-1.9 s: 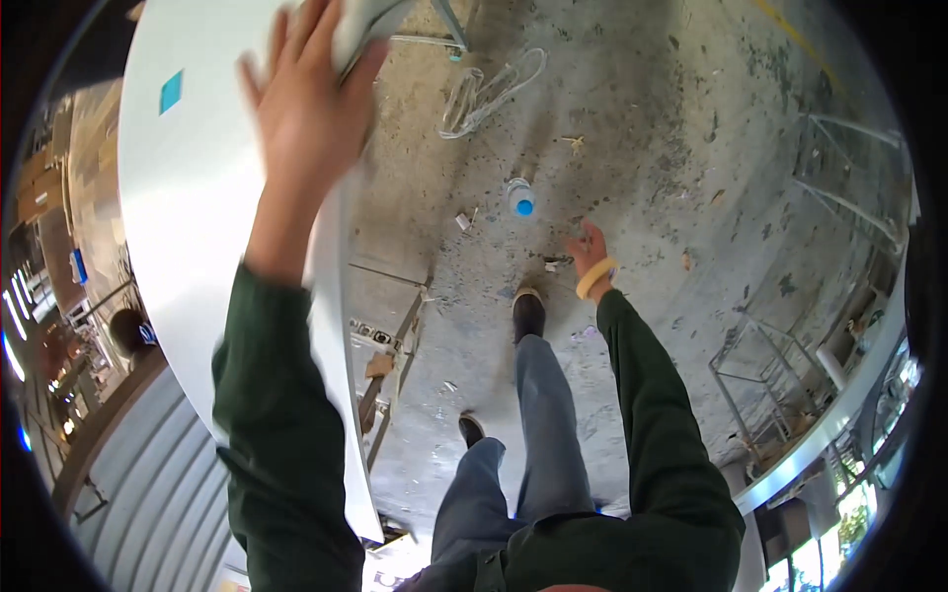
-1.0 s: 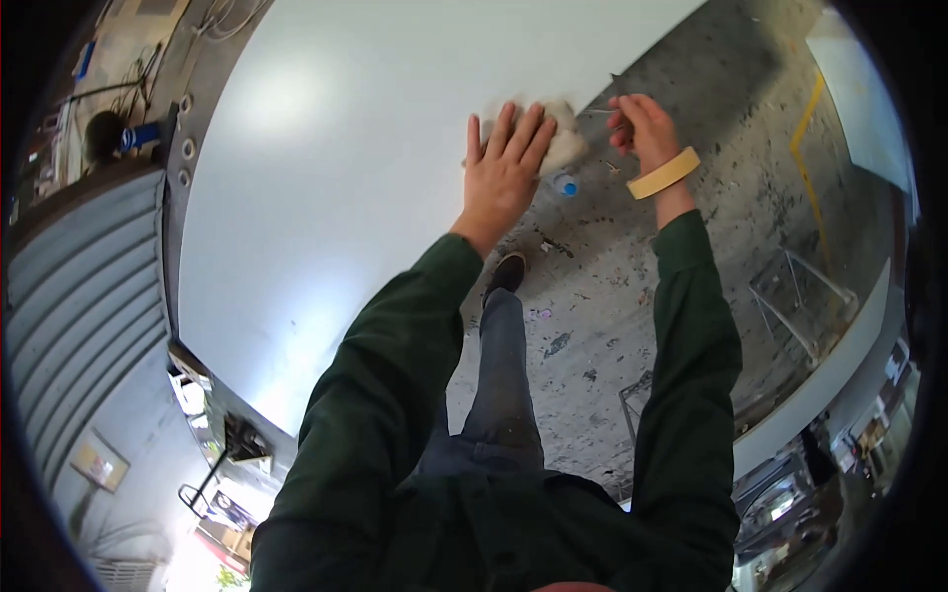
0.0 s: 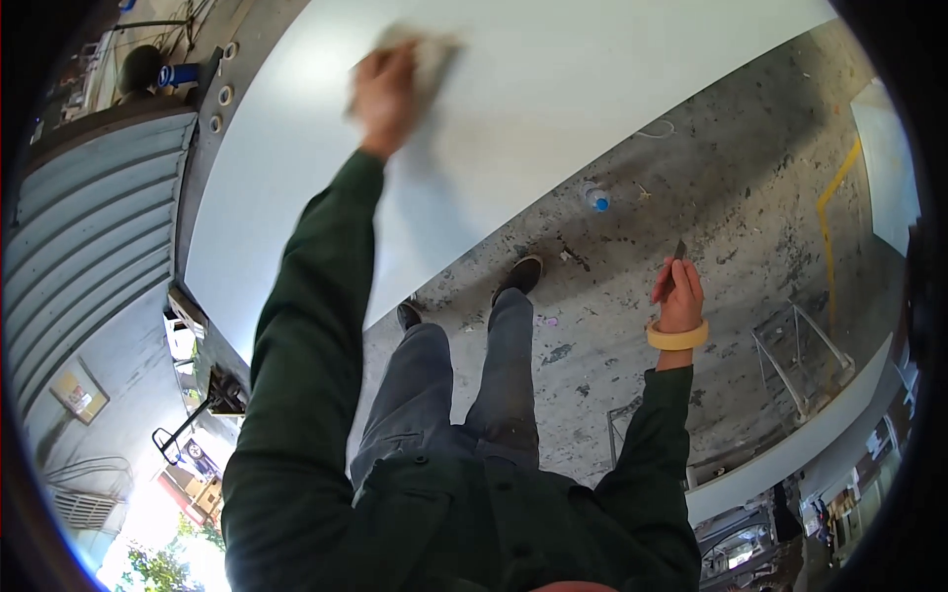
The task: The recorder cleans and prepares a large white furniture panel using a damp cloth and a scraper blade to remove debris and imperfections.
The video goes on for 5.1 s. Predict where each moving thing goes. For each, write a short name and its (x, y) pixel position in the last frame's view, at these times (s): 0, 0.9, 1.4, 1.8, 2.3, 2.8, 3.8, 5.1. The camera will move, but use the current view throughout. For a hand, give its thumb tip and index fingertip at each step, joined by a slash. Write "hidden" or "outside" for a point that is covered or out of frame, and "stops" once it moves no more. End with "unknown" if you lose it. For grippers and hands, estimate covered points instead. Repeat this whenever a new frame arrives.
beige cleaning cloth: (412, 67) (223, 203) (392, 287) (261, 308) (442, 217) (348, 294) (235, 373) (341, 342)
metal scraper blade: (678, 255) (511, 250) (431, 283) (528, 245) (615, 149) (537, 203) (304, 386) (461, 407)
left hand: (419, 71)/(422, 55) (232, 192)/(215, 183) (414, 302)/(393, 262) (277, 295)/(252, 290) (482, 240)/(458, 194) (378, 313)/(354, 280) (226, 377)/(232, 365) (356, 358)/(352, 337)
right hand: (680, 263)/(670, 262) (512, 258)/(504, 261) (435, 288)/(427, 292) (533, 256)/(526, 256) (614, 154)/(607, 161) (536, 213)/(536, 221) (306, 393)/(309, 395) (459, 413)/(457, 414)

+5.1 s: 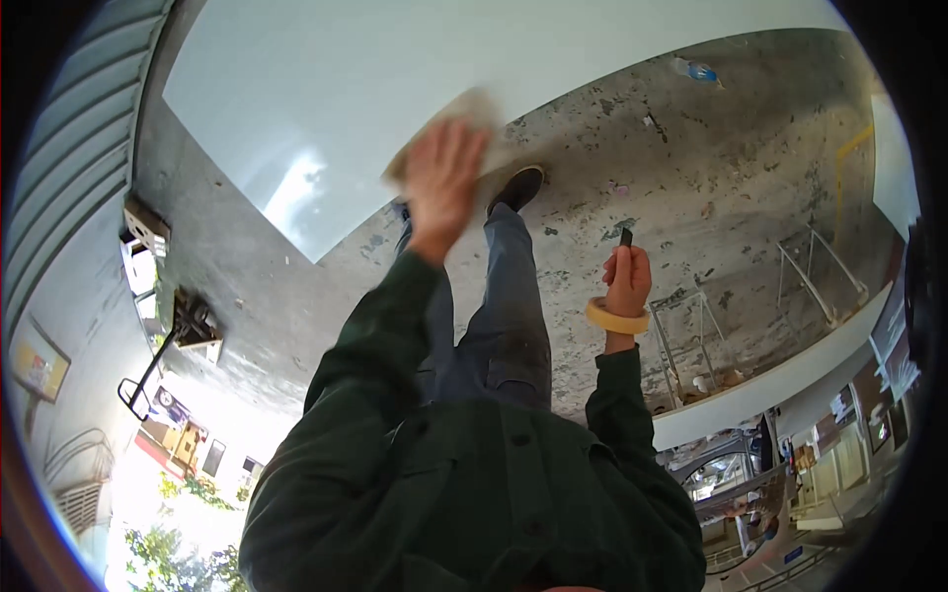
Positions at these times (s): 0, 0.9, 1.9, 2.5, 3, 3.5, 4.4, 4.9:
beige cleaning cloth: (447, 141) (316, 221) (194, 77) hidden outside hidden outside (227, 9)
metal scraper blade: (625, 240) (549, 117) (356, 19) outside outside hidden hidden outside
left hand: (464, 171)/(478, 128) (341, 216)/(307, 204) (216, 61)/(191, 56) unknown
right hand: (623, 247)/(615, 251) (554, 133)/(545, 143) (363, 24)/(364, 25) outside outside unknown

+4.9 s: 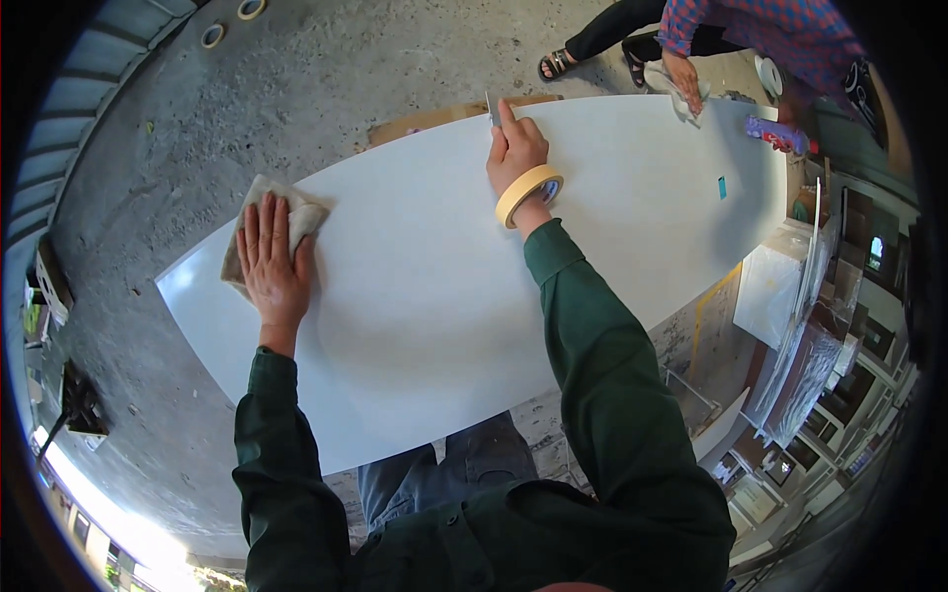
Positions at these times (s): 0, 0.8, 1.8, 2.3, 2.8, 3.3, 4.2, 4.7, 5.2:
beige cleaning cloth: (274, 232) (220, 343) (238, 356) (239, 363) (229, 349) (365, 175) (235, 375) (281, 202) (223, 340)
metal scraper blade: (493, 111) (310, 173) (206, 231) (169, 268) (234, 237) (426, 253) (453, 292) (538, 308) (590, 286)
left hand: (306, 236)/(284, 200) (243, 349)/(215, 327) (264, 365)/(235, 342) (268, 365)/(239, 341) (254, 348)/(222, 323) (414, 175)/(383, 131) (246, 376)/(215, 370) (321, 184)/(283, 159) (242, 324)/(207, 323)
right hand: (497, 133)/(502, 105) (321, 197)/(314, 163) (220, 251)/(205, 223) (186, 280)/(167, 261) (248, 255)/(238, 228) (445, 297)/(428, 248) (474, 331)/(449, 292) (538, 335)/(526, 322) (592, 313)/(582, 305)

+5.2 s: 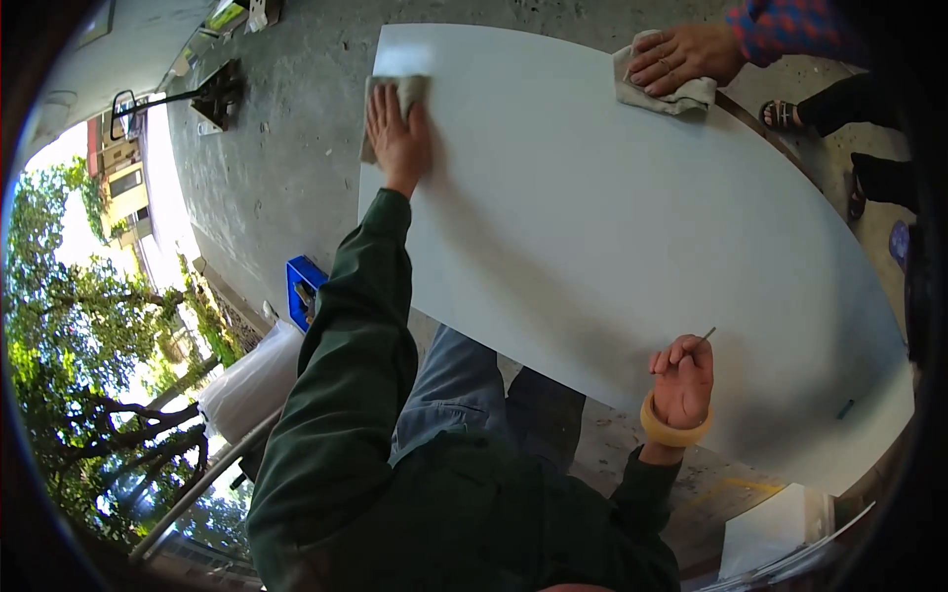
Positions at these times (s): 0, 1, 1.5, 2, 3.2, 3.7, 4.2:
beige cleaning cloth: (396, 112) (370, 243) (545, 327) (400, 248) (590, 65) (708, 114) (798, 205)
metal scraper blade: (704, 337) (548, 383) (582, 421) (622, 424) (631, 319) (738, 309) (774, 345)
left hand: (422, 114)/(394, 91) (384, 247)/(358, 232) (563, 349)/(561, 317) (423, 248)/(396, 227) (645, 84)/(622, 55) (734, 137)/(743, 118) (795, 246)/(831, 222)
right hand: (684, 359)/(684, 345) (543, 402)/(539, 389) (577, 435)/(574, 423) (619, 436)/(617, 428) (623, 330)/(621, 325) (733, 321)/(737, 316) (770, 353)/(770, 346)

